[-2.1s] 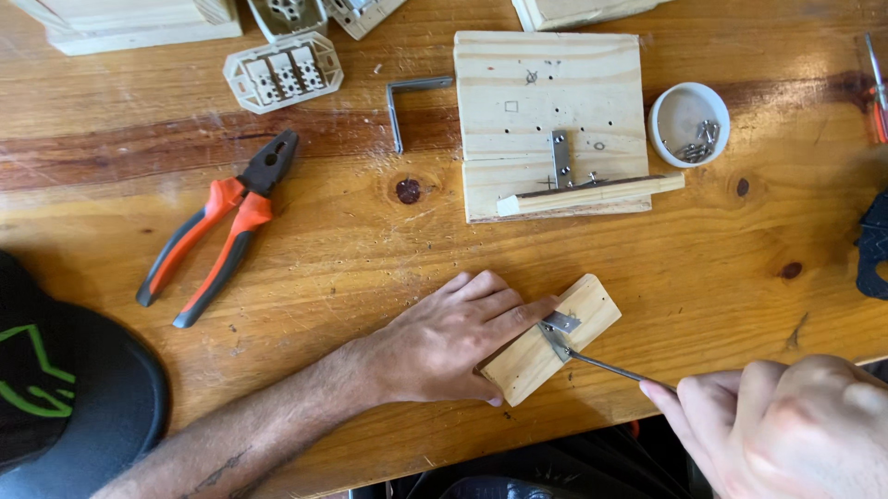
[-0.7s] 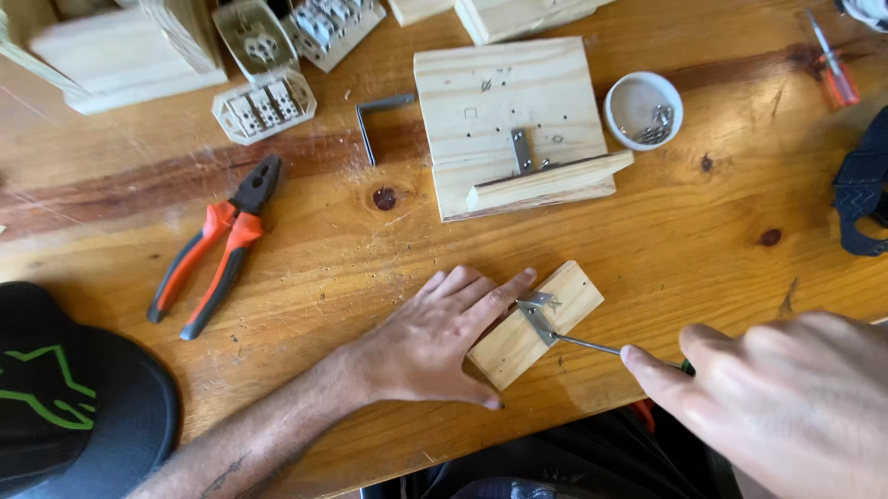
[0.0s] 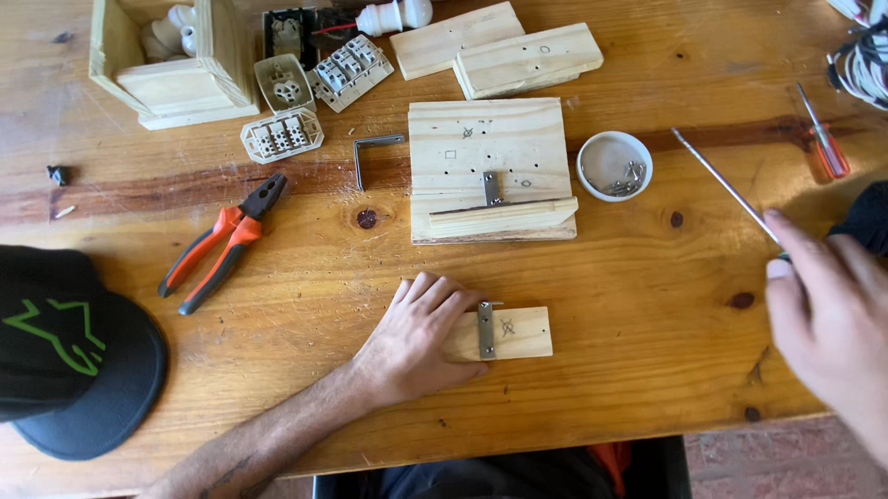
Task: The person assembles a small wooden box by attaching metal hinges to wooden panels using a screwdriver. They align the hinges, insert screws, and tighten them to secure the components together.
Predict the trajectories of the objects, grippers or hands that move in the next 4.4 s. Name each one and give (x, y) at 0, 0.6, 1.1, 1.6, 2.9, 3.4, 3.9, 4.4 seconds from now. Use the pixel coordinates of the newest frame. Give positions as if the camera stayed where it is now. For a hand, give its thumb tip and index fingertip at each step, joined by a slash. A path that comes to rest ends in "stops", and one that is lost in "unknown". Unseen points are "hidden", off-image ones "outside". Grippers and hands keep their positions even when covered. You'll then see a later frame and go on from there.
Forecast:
green and black screwdriver: (770, 233) (699, 212) (683, 230) stops
small wooden panel with metal bracket: (499, 334) (400, 215) (384, 231) (377, 234) (383, 231) (397, 241) (443, 240) (503, 208)
wooden base board with attached side panel: (491, 171) (491, 171) (491, 171) (498, 241) (502, 316) (516, 315) (480, 326) (485, 329)
left hand: (486, 371)/(479, 291) (414, 267)/(364, 209) (374, 258)/(362, 205) (345, 232)/(359, 192) (354, 240)/(361, 220) (371, 243)/(380, 247) (411, 225)/(414, 255) (469, 224)/(485, 219)
right hand: (779, 266)/(762, 217) (699, 254)/(703, 201) (492, 263)/(482, 211) (512, 305)/(498, 291) (551, 413)/(543, 355) (516, 420)/(492, 386) (510, 405)/(477, 387) (504, 318)/(530, 249)

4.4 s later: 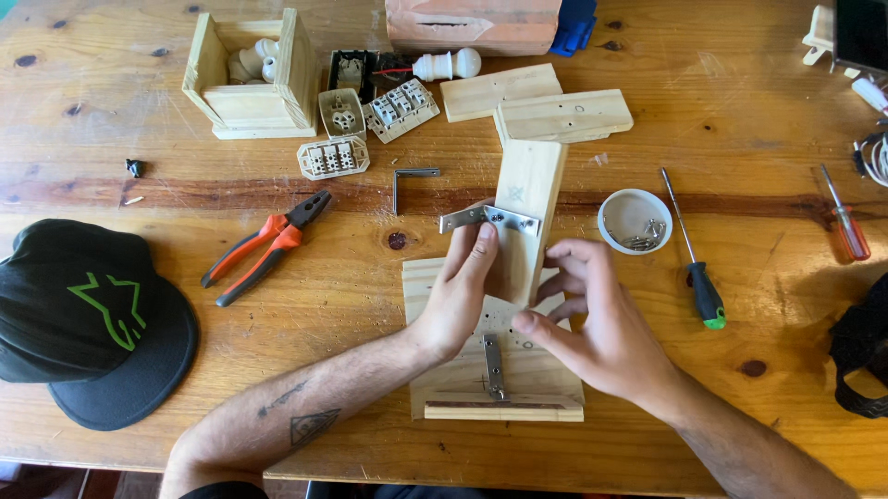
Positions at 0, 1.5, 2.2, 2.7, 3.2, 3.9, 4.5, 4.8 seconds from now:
small wooden panel with metal bracket: (523, 222) (507, 261) (502, 256) (502, 256) (493, 256) (493, 262) (502, 253) (503, 257)
left hand: (491, 233)/(504, 231) (464, 334)/(496, 317) (464, 329)/(490, 318) (464, 332)/(495, 316) stops
right hand: (517, 324)/(546, 262) (535, 267)/(530, 248) (538, 263)/(535, 251) (536, 265)/(535, 254) (536, 267)/(533, 256) (532, 273)/(531, 265) (543, 262)/(539, 255) (544, 265)/(541, 257)

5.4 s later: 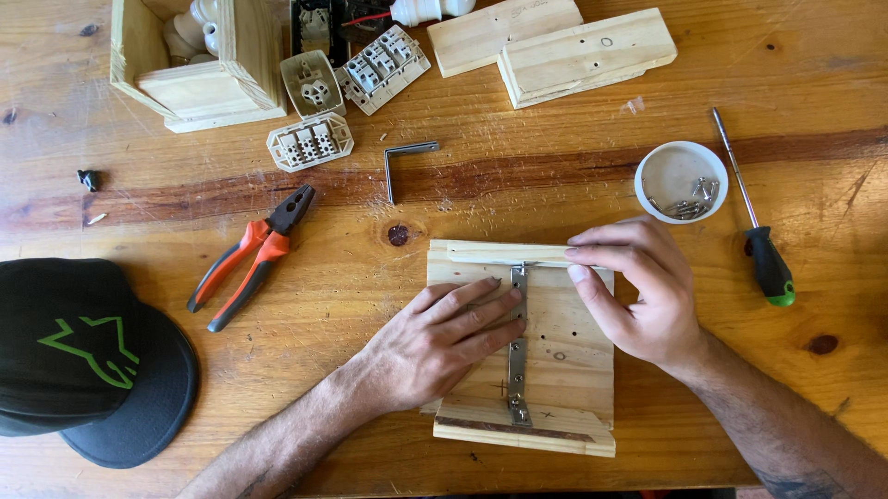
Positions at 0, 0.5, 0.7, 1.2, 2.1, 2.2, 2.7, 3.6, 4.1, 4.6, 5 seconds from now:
green and black screwdriver: (756, 226) (756, 226) (756, 226) (756, 226) (756, 226) (756, 226) (756, 226) (756, 226) (751, 227) (851, 288) (603, 288)
small metal screw: hidden hidden hidden hidden hidden hidden (660, 199) (507, 285) stops
right hand: (576, 264)/(570, 255) (579, 263)/(574, 252) (577, 264)/(572, 253) (577, 264)/(572, 253) (716, 181)/(720, 169) (695, 188)/(708, 175) (668, 194)/(681, 191) (529, 299)/(512, 285) (737, 284)/(770, 221) (865, 289)/outside (680, 292)/(689, 238)

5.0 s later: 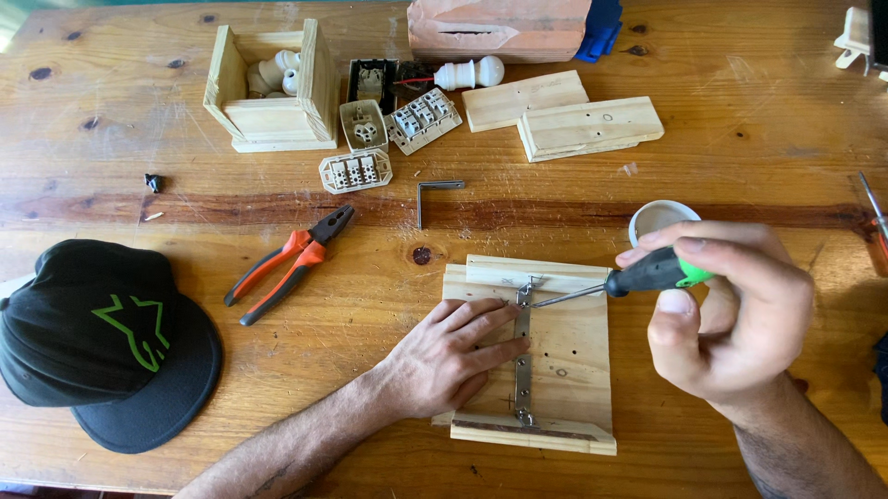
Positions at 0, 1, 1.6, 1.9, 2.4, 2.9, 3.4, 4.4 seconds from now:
green and black screwdriver: (608, 286) (594, 272) (564, 277) (572, 264) (577, 266) (576, 269) (586, 271) (583, 266)
right hand: (666, 291)/(673, 251) (632, 268)/(679, 218) (615, 276)/(614, 245) (634, 236)/(634, 222) (620, 235)/(637, 219) (631, 258)/(658, 234) (633, 258)/(659, 240) (642, 258)/(665, 248)

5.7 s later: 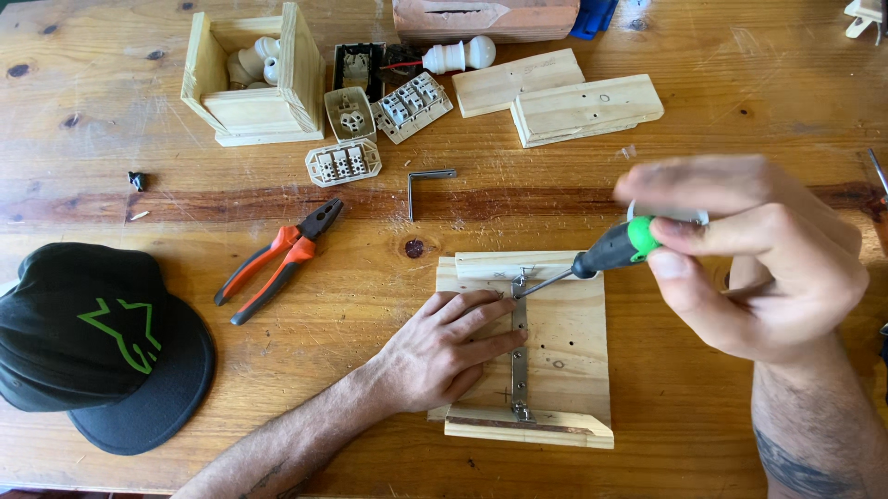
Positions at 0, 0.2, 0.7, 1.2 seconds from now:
right hand: (649, 242)/(677, 242) (637, 259)/(672, 243) (640, 246)/(670, 236) (629, 254)/(675, 244)

